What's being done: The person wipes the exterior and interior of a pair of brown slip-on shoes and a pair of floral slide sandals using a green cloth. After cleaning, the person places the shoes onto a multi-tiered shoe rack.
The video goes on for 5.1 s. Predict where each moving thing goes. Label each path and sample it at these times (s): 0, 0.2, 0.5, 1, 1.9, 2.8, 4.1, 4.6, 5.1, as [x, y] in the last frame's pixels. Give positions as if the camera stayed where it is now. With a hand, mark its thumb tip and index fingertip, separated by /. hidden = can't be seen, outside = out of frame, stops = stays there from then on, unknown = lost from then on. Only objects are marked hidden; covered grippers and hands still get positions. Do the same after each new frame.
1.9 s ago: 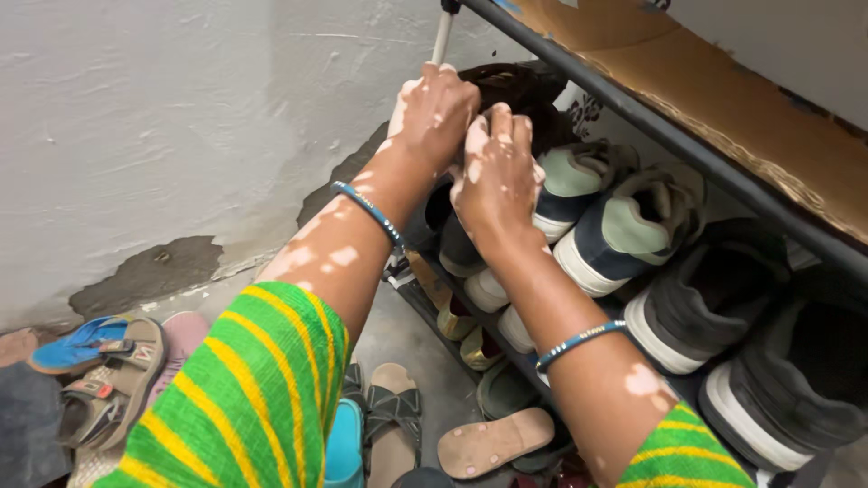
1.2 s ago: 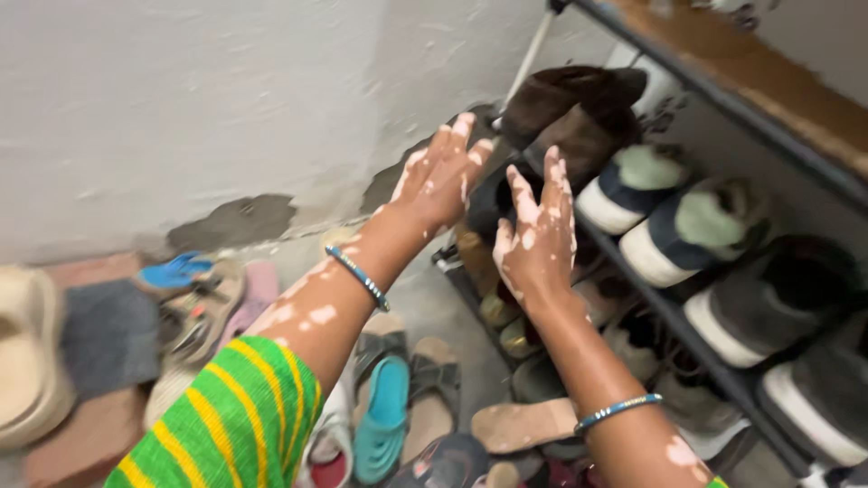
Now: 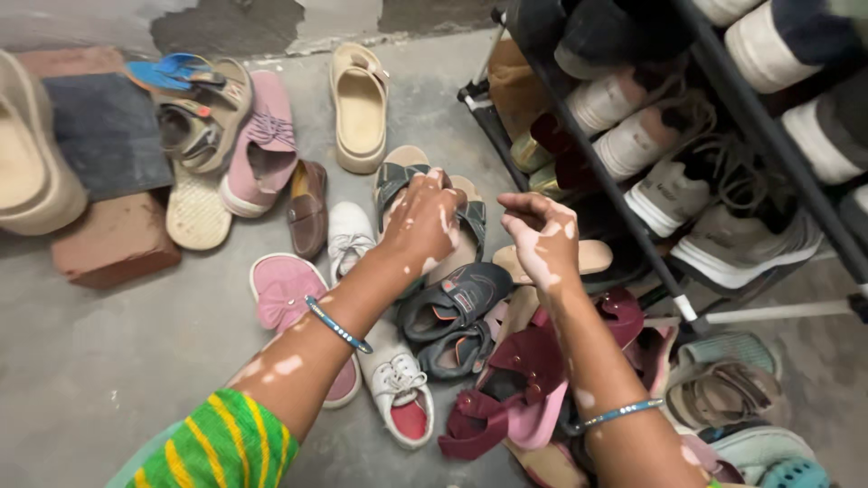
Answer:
floral wedge slide sandal: hidden hidden outside outside outside [499, 347] [204, 331] stops
left hand: [448, 222]/[462, 208] [442, 266]/[451, 246] [436, 317]/[456, 299] [544, 364]/[571, 328] outside [501, 409]/[461, 347] [180, 368]/[80, 338] [425, 440]/[423, 359] outside
right hand: [507, 220]/[504, 203] [506, 240]/[502, 221] [543, 263]/[542, 242] [612, 374]/[613, 353] outside [548, 453]/[620, 366] [243, 415]/[237, 370] [435, 423]/[433, 376] outside

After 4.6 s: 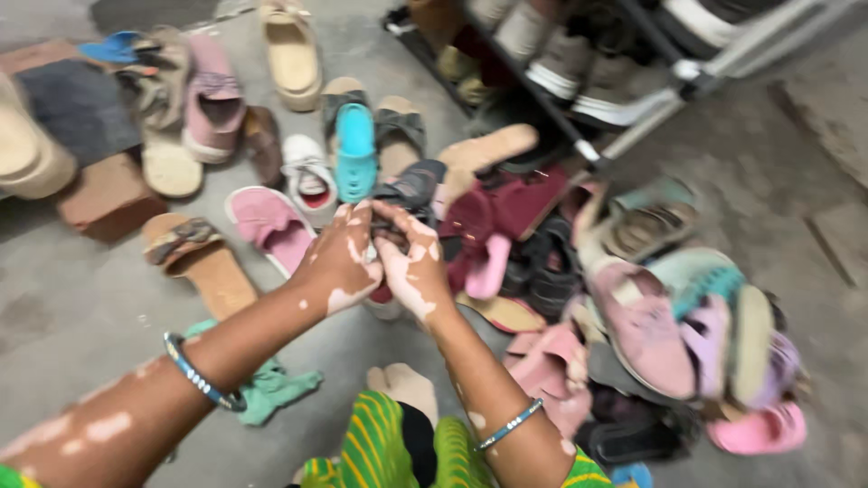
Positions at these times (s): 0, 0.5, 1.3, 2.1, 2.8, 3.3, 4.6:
floral wedge slide sandal: [795, 386] [795, 386] [795, 386] [795, 386] [795, 386] [770, 405] [839, 415]
pink lace-up sneaker: [643, 328] [643, 328] [647, 321] [591, 344] [605, 331] [633, 318] [633, 318]
lavender two-strap slide: [708, 346] [708, 346] [723, 337] [666, 365] [688, 363] [701, 335] [706, 374]
pale green slide: [751, 344] [751, 344] [768, 343] [712, 338] [694, 307] stops
small lavender slide: [779, 369] [779, 369] [779, 369] [779, 369] [779, 369] [779, 369] outside
left hand: [380, 260]/[367, 201] [586, 319]/[584, 275] [689, 356]/[719, 328] [629, 324]/[652, 319] [654, 337]/[687, 320] [713, 390]/[756, 385] [771, 384]/[802, 377]
right hand: [383, 241]/[374, 206] [601, 302]/[601, 261] [722, 353]/[752, 333] [700, 362]/[727, 334] [732, 380]/[736, 364] [730, 405]/[773, 424] [797, 437]/[817, 444]

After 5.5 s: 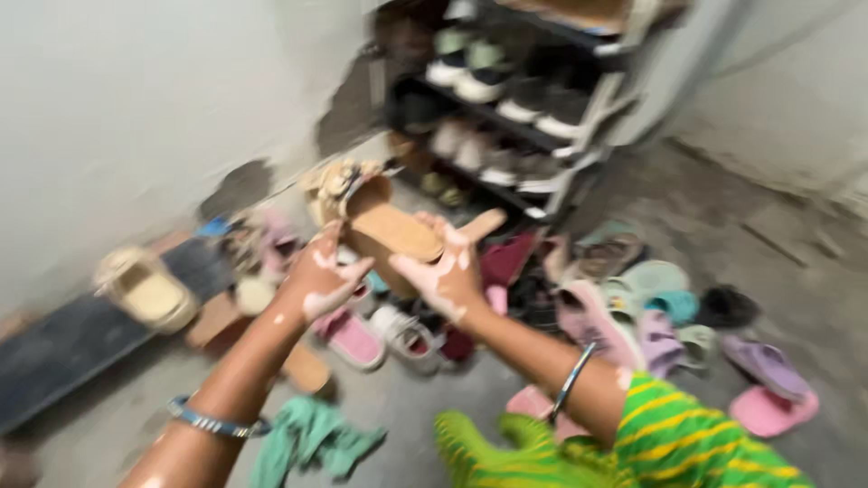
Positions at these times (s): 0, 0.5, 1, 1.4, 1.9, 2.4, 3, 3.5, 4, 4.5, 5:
floral wedge slide sandal: [384, 228] [183, 310] [192, 370] [200, 384] [221, 389] [173, 389] [173, 389] [173, 389] [173, 389] [173, 389] [188, 393]
green cloth: [312, 439] [312, 439] [312, 439] [312, 439] [326, 365] [311, 320] [287, 312] [314, 317] [310, 357] [294, 348] [330, 373]
left hand: [376, 257]/[343, 213] [201, 317]/[186, 314] [200, 390]/[168, 393] [200, 400]/[189, 402] [227, 404]/[202, 400] [244, 355]/[229, 333] [214, 331]/[218, 313] [209, 355]/[211, 339] [234, 348]/[255, 348] [250, 406]/[191, 402] [257, 419]/[197, 410]
right hand: [395, 254]/[419, 212] [215, 352]/[231, 296] [239, 435]/[245, 364] [263, 407]/[256, 401] [229, 332]/[222, 335] [220, 276]/[225, 271] [274, 302]/[281, 278] [274, 308]/[285, 287] [253, 363]/[255, 336] [276, 352]/[238, 340] [269, 383]/[264, 362]

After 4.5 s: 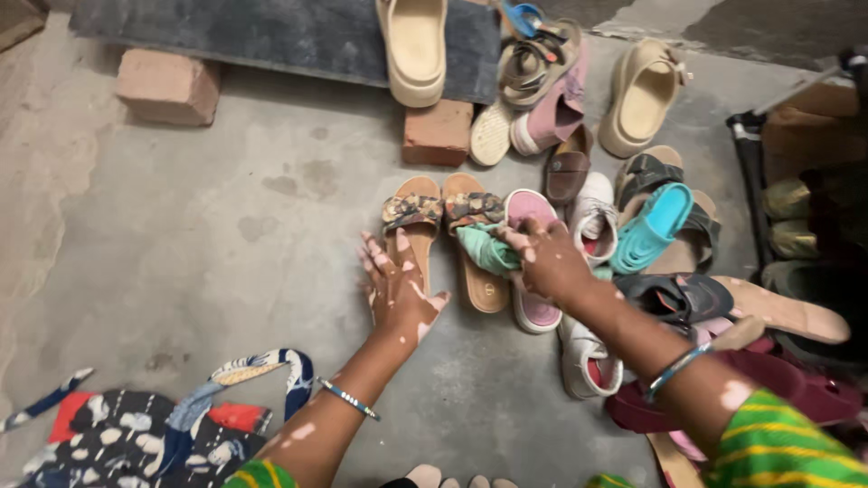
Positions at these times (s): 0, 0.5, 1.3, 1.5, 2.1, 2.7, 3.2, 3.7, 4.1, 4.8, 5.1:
floral wedge slide sandal: [476, 241] [476, 241] [476, 241] [476, 241] [476, 241] [466, 282] [473, 262] [465, 267] [466, 274] [459, 265] [450, 266]
green cloth: [488, 249] [498, 302] [461, 318] [450, 252] [414, 298] [478, 231] [529, 217] [514, 269] [511, 237] [527, 215] [466, 190]
left hand: [445, 298]/[399, 239] [440, 317]/[397, 250] [434, 327]/[370, 258] [424, 316]/[373, 264] [406, 317]/[392, 276] [486, 359]/[470, 286] [477, 292]/[457, 242] [449, 242]/[435, 213] [446, 252]/[433, 226] [434, 259]/[438, 230] [430, 260]/[440, 238]
right hand: [512, 273]/[492, 225] [487, 303]/[491, 269] [496, 347]/[454, 310] [483, 288]/[456, 248] [447, 332]/[412, 297] [507, 261]/[481, 221] [533, 244]/[536, 204] [514, 262]/[520, 241] [531, 274]/[515, 230] [541, 238]/[534, 192] [489, 217]/[470, 183]

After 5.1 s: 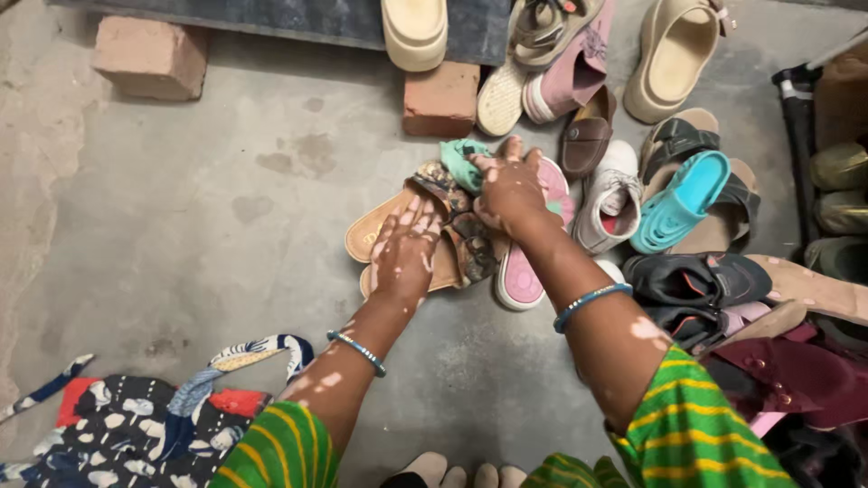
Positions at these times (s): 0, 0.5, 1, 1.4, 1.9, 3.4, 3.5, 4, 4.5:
floral wedge slide sandal: [442, 259] [427, 266] [427, 266] [427, 266] [427, 266] [476, 293] [470, 286] [450, 297] [453, 290]
green cloth: [465, 163] [473, 169] [355, 239] [429, 243] [392, 258] [542, 263] [541, 264] [500, 249] [430, 283]
left hand: [426, 242]/[437, 217] [422, 263]/[396, 210] [388, 301]/[355, 238] [414, 312]/[347, 216] [423, 293]/[381, 222] [445, 296]/[432, 263] [437, 307]/[422, 260] [412, 339]/[375, 278] [406, 342]/[369, 285]
right hand: [490, 193]/[469, 155] [499, 211]/[489, 162] [392, 282]/[362, 237] [466, 282]/[443, 227] [431, 299]/[393, 254] [544, 274]/[554, 228] [541, 275]/[550, 229] [503, 302]/[500, 250] [455, 321]/[435, 275]

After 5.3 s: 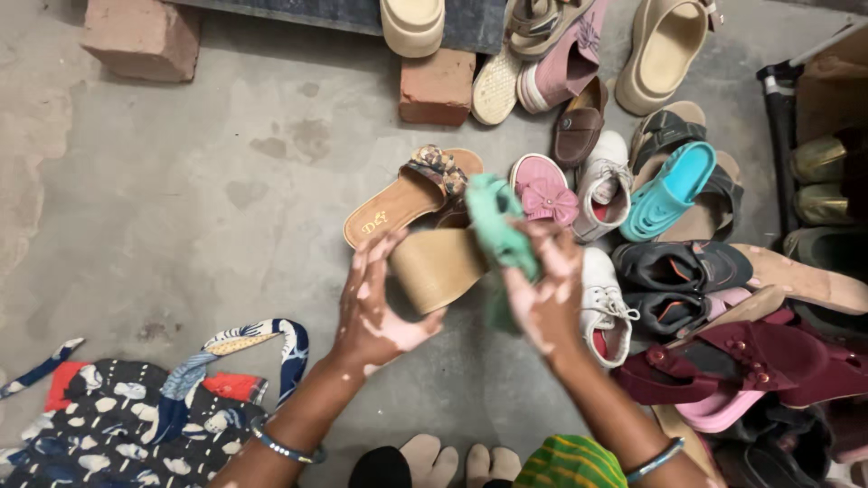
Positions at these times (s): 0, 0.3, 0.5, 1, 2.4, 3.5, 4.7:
floral wedge slide sandal: [445, 260] [467, 235] [491, 235] [526, 224] [528, 241] [536, 224] [534, 235]
green cloth: [499, 230] [506, 207] [521, 200] [613, 215] [460, 265] [615, 211] [570, 261]
left hand: [438, 313]/[396, 236] [488, 277]/[436, 171] [507, 279]/[457, 148] [464, 279]/[455, 201] [434, 273]/[426, 244] [506, 263]/[496, 200] [515, 276]/[506, 206]
right hand: [507, 266]/[513, 226] [510, 249]/[516, 195] [522, 244]/[530, 191] [607, 226]/[629, 188] [471, 321]/[435, 284] [628, 257]/[621, 210] [572, 284]/[575, 233]

